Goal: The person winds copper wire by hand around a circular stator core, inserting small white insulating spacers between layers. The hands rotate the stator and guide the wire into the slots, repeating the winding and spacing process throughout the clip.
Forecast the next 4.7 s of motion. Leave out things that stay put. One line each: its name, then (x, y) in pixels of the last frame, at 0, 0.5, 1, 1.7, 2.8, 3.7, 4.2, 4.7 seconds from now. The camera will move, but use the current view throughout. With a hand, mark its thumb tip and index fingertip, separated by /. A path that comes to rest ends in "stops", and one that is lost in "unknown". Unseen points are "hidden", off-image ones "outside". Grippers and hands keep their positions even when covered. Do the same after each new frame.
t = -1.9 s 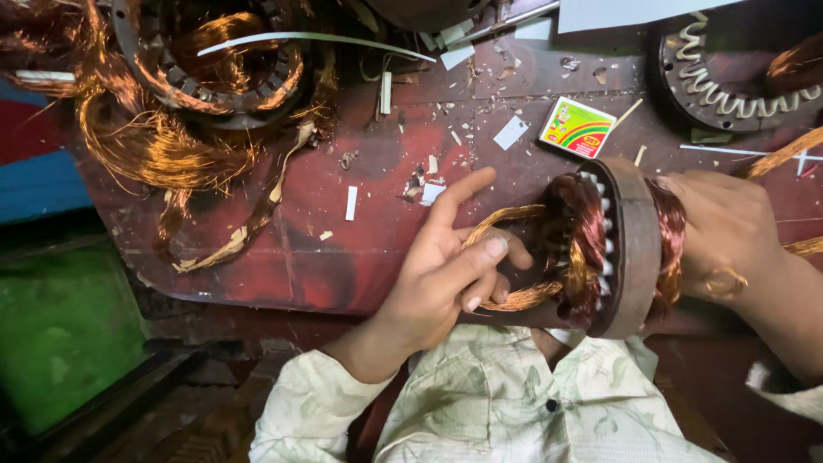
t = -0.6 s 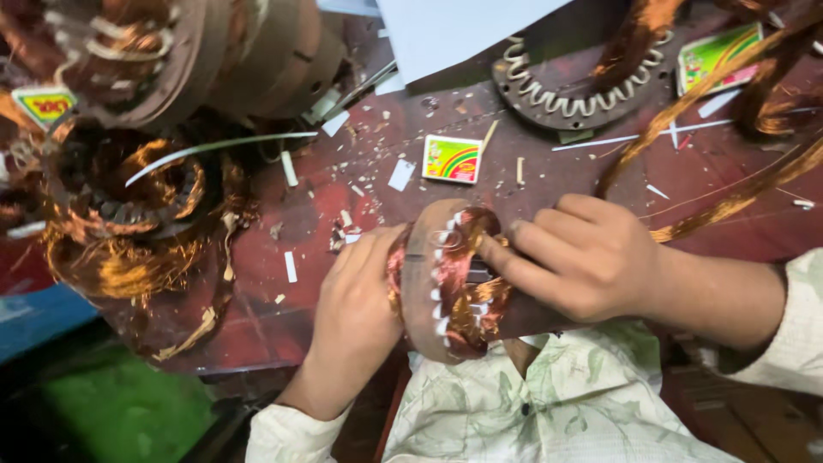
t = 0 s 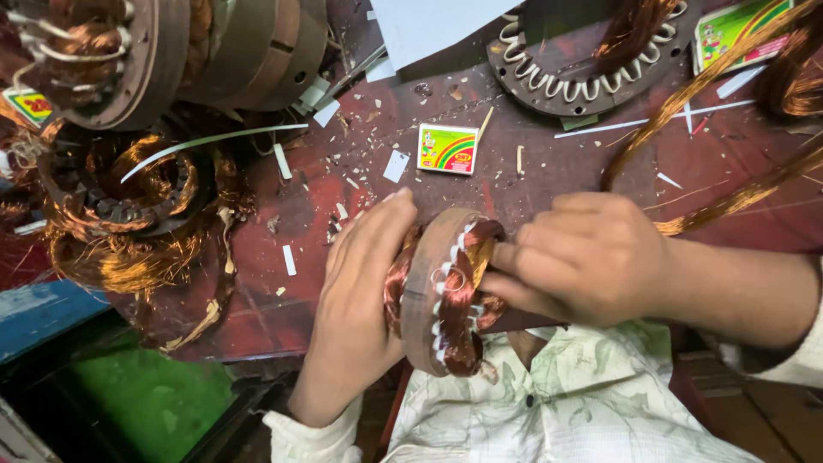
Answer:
stator core with copper windings: (444, 292) (437, 271) (437, 272) (435, 271) (428, 237) (441, 232) (443, 236) (445, 254)
left hand: (436, 287)/(397, 204) (434, 253)/(407, 186) (452, 260)/(410, 184) (445, 257)/(410, 185) (445, 251)/(410, 175) (433, 226)/(408, 166) (448, 226)/(415, 157) (453, 218)/(421, 168)
right hand: (493, 276)/(505, 252) (520, 231)/(515, 214) (484, 240)/(524, 217) (502, 209)/(512, 194) (485, 217)/(504, 199) (492, 219)/(498, 197) (497, 207)/(522, 201) (498, 223)/(499, 200)

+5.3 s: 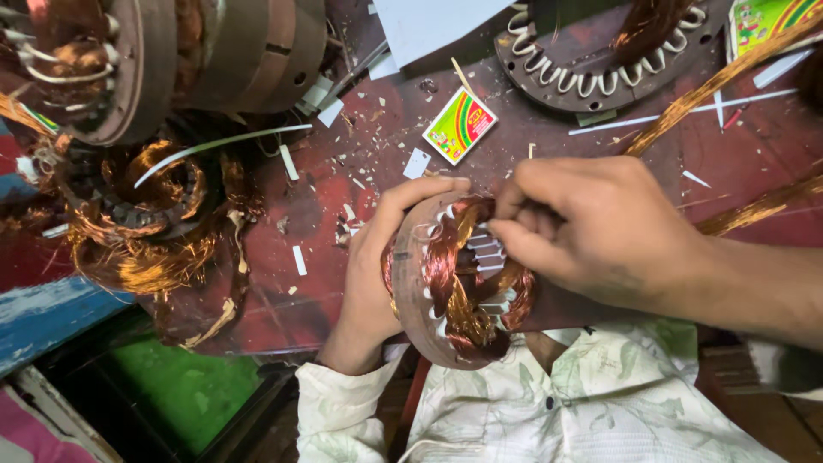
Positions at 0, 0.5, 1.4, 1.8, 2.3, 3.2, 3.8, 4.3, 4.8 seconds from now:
stator core with copper windings: (453, 279) (446, 282) (442, 274) (454, 283) (483, 280) (476, 253) (461, 246) (454, 270) (479, 237)
left hand: (469, 256)/(444, 186) (469, 251)/(443, 186) (457, 239)/(430, 193) (472, 256)/(441, 203) (424, 264)/(399, 217) (448, 288)/(458, 264) (428, 314)/(413, 293) (378, 282)/(369, 279) (418, 311)/(429, 293)
right hand: (501, 228)/(516, 214) (487, 257)/(513, 227) (479, 220)/(516, 207) (492, 230)/(524, 216) (583, 294)/(545, 252) (541, 282)/(525, 245) (522, 289)/(539, 263) (534, 291)/(535, 264) (545, 270)/(524, 243)

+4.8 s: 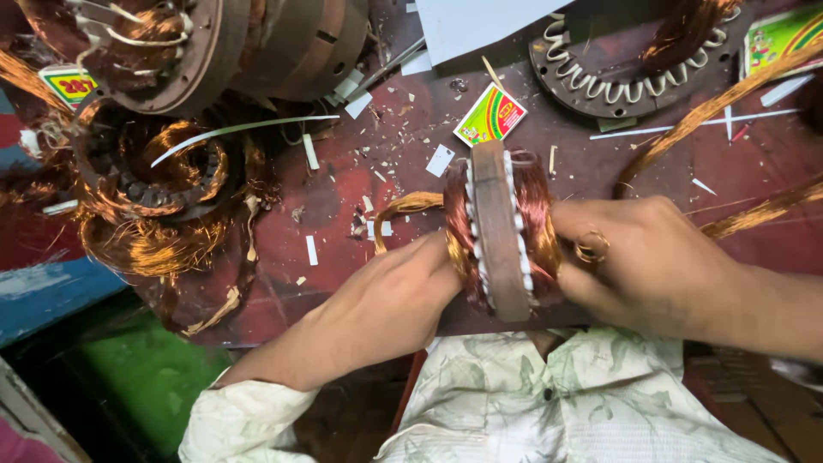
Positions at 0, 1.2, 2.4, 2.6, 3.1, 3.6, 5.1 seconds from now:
stator core with copper windings: (499, 231) (467, 275) (466, 255) (471, 265) (474, 267) (477, 269) (457, 237)
left hand: (434, 301)/(446, 284) (465, 292)/(470, 263) (464, 267)/(466, 230) (473, 271)/(475, 232) (476, 279)/(474, 237) (469, 278)/(470, 255) (466, 209)/(461, 146)
right hand: (561, 264)/(542, 238) (540, 292)/(530, 254) (535, 266)/(549, 250) (528, 276)/(547, 244) (532, 279)/(534, 259) (522, 282)/(530, 253) (503, 206)/(516, 186)

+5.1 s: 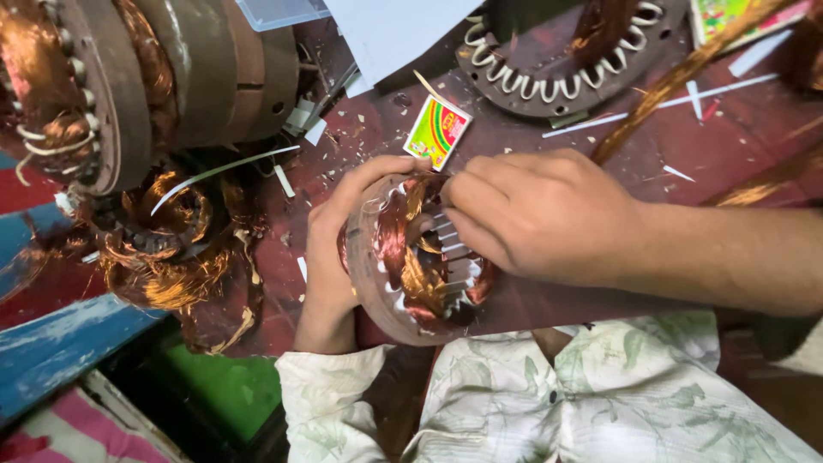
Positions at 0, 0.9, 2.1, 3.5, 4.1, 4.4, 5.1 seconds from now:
stator core with copper windings: (414, 257) (407, 264) (422, 266) (430, 277) stops
left hand: (426, 224)/(409, 162) (430, 241)/(406, 170) (442, 236)/(409, 159) (451, 244)/(404, 192) (439, 287)/(417, 264) (424, 294)/(410, 282) (417, 286)/(400, 271)
right hand: (456, 220)/(463, 200) (468, 221)/(466, 206) (468, 220)/(466, 206) (508, 246)/(467, 219) (509, 254)/(482, 231) (506, 260)/(469, 223) (535, 246)/(494, 245)

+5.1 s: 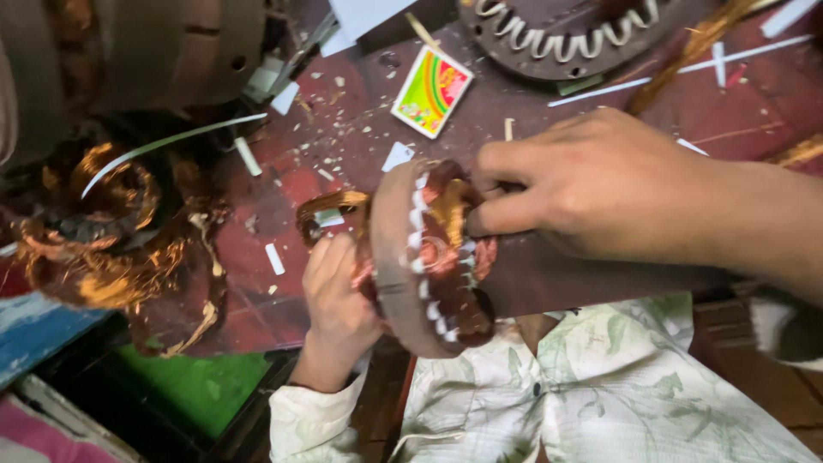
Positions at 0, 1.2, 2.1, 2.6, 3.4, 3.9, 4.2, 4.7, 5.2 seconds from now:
stator core with copper windings: (427, 257) (506, 223) (437, 252) (472, 234) (447, 208) (467, 196) (491, 180) (472, 189) (472, 192)
left hand: (407, 269)/(389, 253) (368, 290)/(391, 257) (224, 349)/(274, 214) (422, 266)/(291, 207) (424, 234)/(277, 118) (393, 204)/(358, 138) (411, 175)/(389, 129) (420, 191)/(376, 111) (400, 189)/(347, 99)
right hand: (537, 222)/(494, 222) (554, 237)/(501, 209) (498, 215)/(486, 140) (478, 213)/(455, 164) (459, 230)/(419, 171) (485, 247)/(451, 214) (524, 210)/(499, 173) (495, 195)/(491, 115) (495, 159)/(504, 119)

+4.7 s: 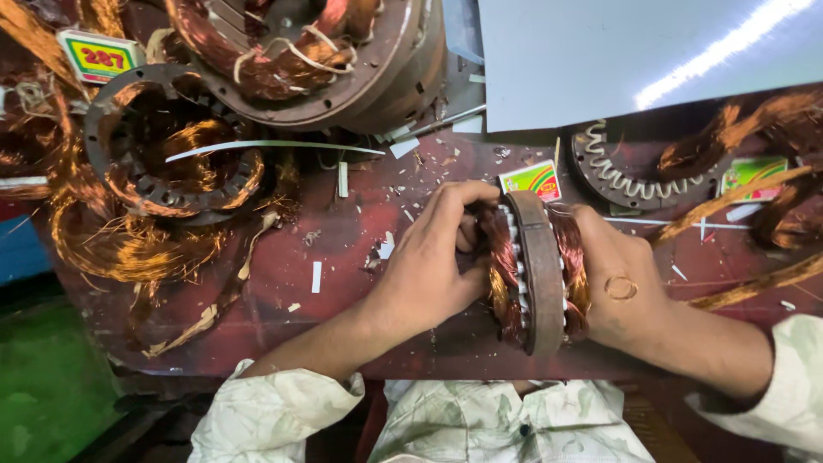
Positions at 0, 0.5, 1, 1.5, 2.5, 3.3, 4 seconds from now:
stator core with copper windings: (535, 273) (536, 275) (533, 267) (480, 279) (483, 275) (503, 297) (505, 296)
left hand: (491, 263)/(488, 195) (480, 257)/(497, 184) (498, 242)/(510, 178) (507, 262)/(492, 190) (491, 275)/(473, 198) (469, 272)/(451, 256) (486, 290)/(476, 281)
right hand: (541, 282)/(558, 224) (539, 255)/(557, 229) (549, 238)/(569, 223) (511, 260)/(539, 213) (529, 257)/(539, 230) (532, 290)/(569, 252) (544, 288)/(554, 277)

